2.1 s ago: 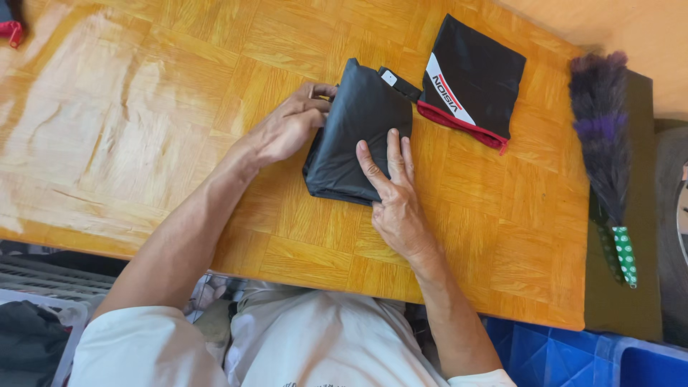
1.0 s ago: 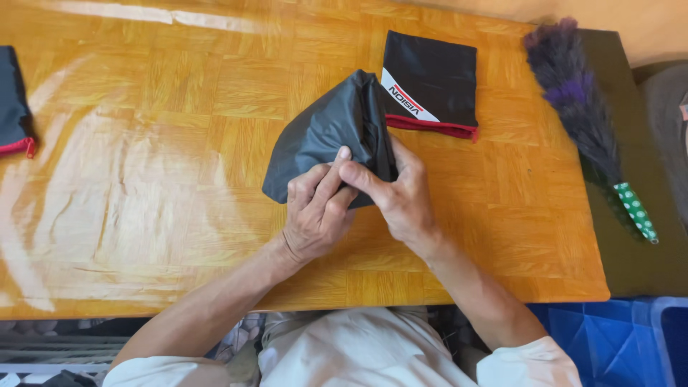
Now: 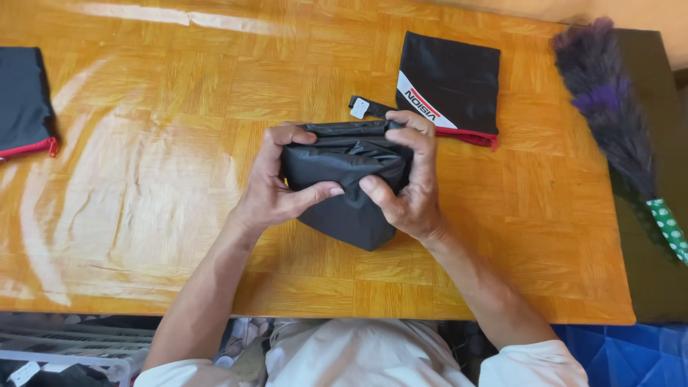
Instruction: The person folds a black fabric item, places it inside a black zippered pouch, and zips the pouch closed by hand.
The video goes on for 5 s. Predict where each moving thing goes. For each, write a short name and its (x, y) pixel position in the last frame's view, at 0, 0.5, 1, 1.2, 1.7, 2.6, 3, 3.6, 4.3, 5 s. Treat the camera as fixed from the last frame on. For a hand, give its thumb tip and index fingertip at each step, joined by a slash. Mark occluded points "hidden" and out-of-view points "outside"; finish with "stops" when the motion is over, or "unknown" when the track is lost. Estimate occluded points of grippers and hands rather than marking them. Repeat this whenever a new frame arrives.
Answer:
folded black fabric item: (344, 177) (337, 170) (338, 167) (338, 166) (347, 180) (342, 189) (337, 191) stops
left hand: (333, 188)/(306, 138) (331, 173)/(292, 140) (336, 176)/(294, 149) (341, 181)/(295, 153) (337, 196)/(294, 137) (375, 196)/(364, 134) (373, 194)/(358, 131) (366, 183)/(372, 145) (364, 180)/(372, 145) (365, 189)/(374, 144)
right hand: (363, 178)/(389, 131) (352, 159)/(374, 141) (365, 153)/(373, 134) (373, 153)/(393, 131) (374, 173)/(382, 143) (369, 136)/(380, 121) (358, 172)/(368, 146) (371, 198)/(373, 180) (363, 218)/(381, 193) (346, 167)/(364, 137)

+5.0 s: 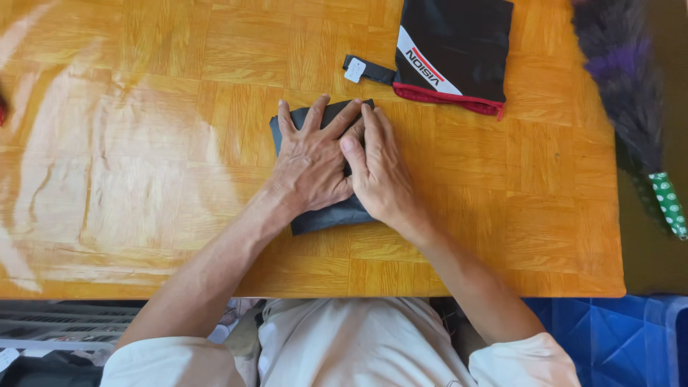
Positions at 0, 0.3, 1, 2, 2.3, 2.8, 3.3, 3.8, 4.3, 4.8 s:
folded black fabric item: (330, 167) (333, 167) (344, 153) (372, 138) (364, 144) (381, 171) (409, 193) (425, 186) (426, 185) (433, 186)
black VISION pouch with red zipper: (454, 53) (454, 53) (454, 53) (454, 53) (454, 53) (454, 53) (454, 53) (420, 45) (378, 71) (360, 69)
left hand: (365, 164)/(374, 113) (358, 153)/(366, 105) (368, 145)/(264, 63) (374, 169)/(289, 71) (363, 174)/(314, 121) (371, 172)/(332, 97) (397, 157)/(379, 150) (408, 99)/(399, 97) (387, 126)/(379, 129) (364, 132)/(363, 124)
right hand: (344, 139)/(363, 104) (369, 99)/(385, 100) (363, 118)/(384, 91) (400, 106)/(422, 78) (390, 144)/(410, 90) (422, 115)/(433, 87) (416, 118)/(430, 136) (445, 112)/(457, 130) (448, 109)/(457, 135) (464, 115)/(461, 134)

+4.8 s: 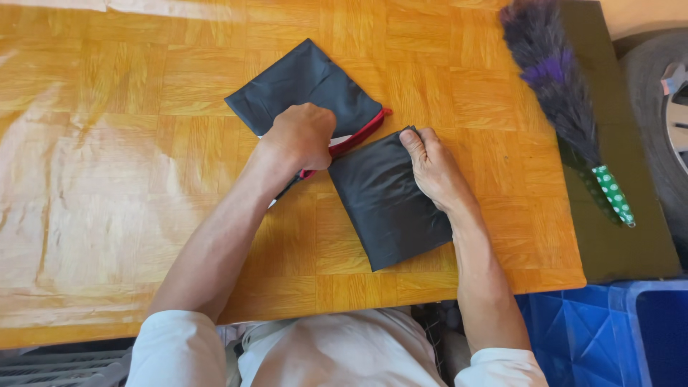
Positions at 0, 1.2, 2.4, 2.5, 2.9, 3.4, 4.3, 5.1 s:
folded black fabric item: (389, 199) (412, 183) (397, 170) (397, 168) (393, 173) (397, 174) (397, 173) (352, 166)
black VISION pouch with red zipper: (306, 97) (336, 101) (283, 161) (285, 155) (283, 152) (288, 134) (305, 72) (339, 50)
left hand: (319, 154)/(317, 146) (360, 145)/(367, 141) (336, 119)/(342, 128) (335, 99)/(346, 107) (343, 111)/(350, 103) (350, 96)/(364, 95) (365, 112)/(376, 88) (359, 150)/(310, 87)
right hand: (408, 131)/(410, 148) (425, 105)/(445, 110) (333, 162)/(362, 125) (329, 162)/(358, 124) (330, 161)/(358, 130) (333, 156)/(361, 129) (373, 126)/(410, 82) (390, 108)/(409, 99)

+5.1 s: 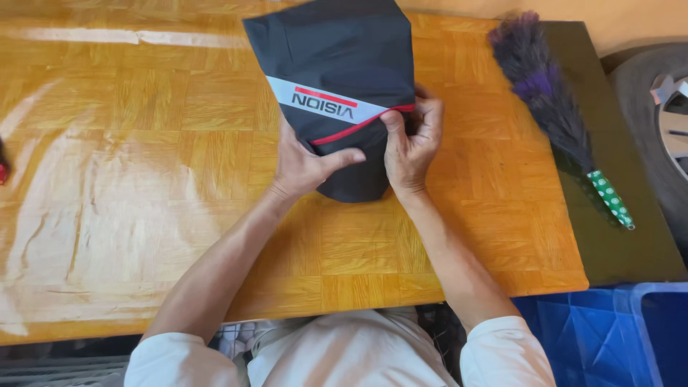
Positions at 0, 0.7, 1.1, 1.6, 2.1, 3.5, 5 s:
folded black fabric item: (353, 167) (338, 175) (334, 192) (332, 192) (333, 201) (344, 198) hidden
black VISION pouch with red zipper: (339, 65) (338, 85) (352, 96) (345, 104) (339, 118) (331, 132) (318, 114)
left hand: (359, 153)/(314, 97) (346, 158)/(290, 89) (328, 171)/(306, 114) (319, 179)/(322, 139) (320, 170)/(299, 120) (321, 159)/(304, 119) (335, 157)/(351, 133)
right hand: (385, 113)/(403, 105) (366, 141)/(397, 101) (361, 178)/(382, 128) (362, 169)/(386, 137) (350, 176)/(366, 141) (345, 143)/(367, 106) (350, 152)/(361, 152)

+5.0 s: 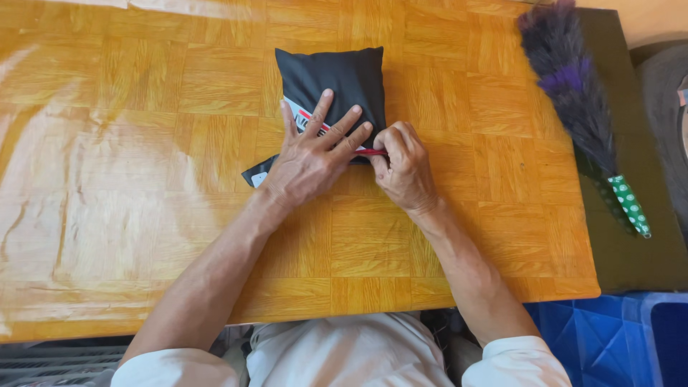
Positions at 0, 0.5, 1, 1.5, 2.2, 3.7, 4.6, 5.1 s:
folded black fabric item: hidden (356, 154) (358, 150) (357, 150) (360, 146) hidden (356, 181) (361, 180)
black VISION pouch with red zipper: (334, 104) (340, 97) (355, 93) (359, 91) (354, 88) (343, 119) (357, 125) (362, 122)
left hand: (350, 153)/(371, 128) (342, 143)/(358, 124) (333, 141)/(326, 141) (327, 130)/(330, 142) (322, 128)/(322, 141) (389, 173)/(399, 160) (331, 115)/(311, 108) (347, 138)/(334, 88)
right hand: (366, 147)/(379, 149) (372, 141)/(386, 147) (383, 139)/(395, 145) (338, 100)/(349, 57) (319, 83)/(316, 54) (435, 93)/(433, 77) (338, 112)/(337, 83) (345, 120)/(344, 84)

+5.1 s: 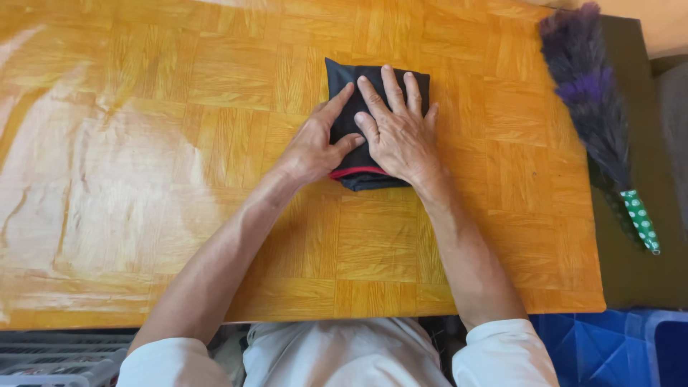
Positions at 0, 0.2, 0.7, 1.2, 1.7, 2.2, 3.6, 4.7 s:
folded black fabric item: (372, 182) (371, 181) (374, 157) (370, 161) (374, 160) (377, 162) (383, 153) (362, 150)
black VISION pouch with red zipper: (377, 121) (378, 121) (380, 96) (380, 98) (382, 98) (386, 103) (386, 94) (385, 96)
left hand: (361, 138)/(350, 85) (360, 139)/(351, 95) (337, 144)/(336, 137) (318, 157)/(335, 152) (350, 153)/(343, 145) (336, 146)/(342, 145) (354, 149)/(352, 98) (350, 150)/(342, 107)
right hand: (359, 119)/(360, 81) (354, 113)/(360, 76) (351, 87)/(367, 48) (335, 99)/(356, 55) (339, 95)/(363, 50) (350, 102)/(364, 56) (348, 96)/(354, 50) (336, 89)/(358, 57)

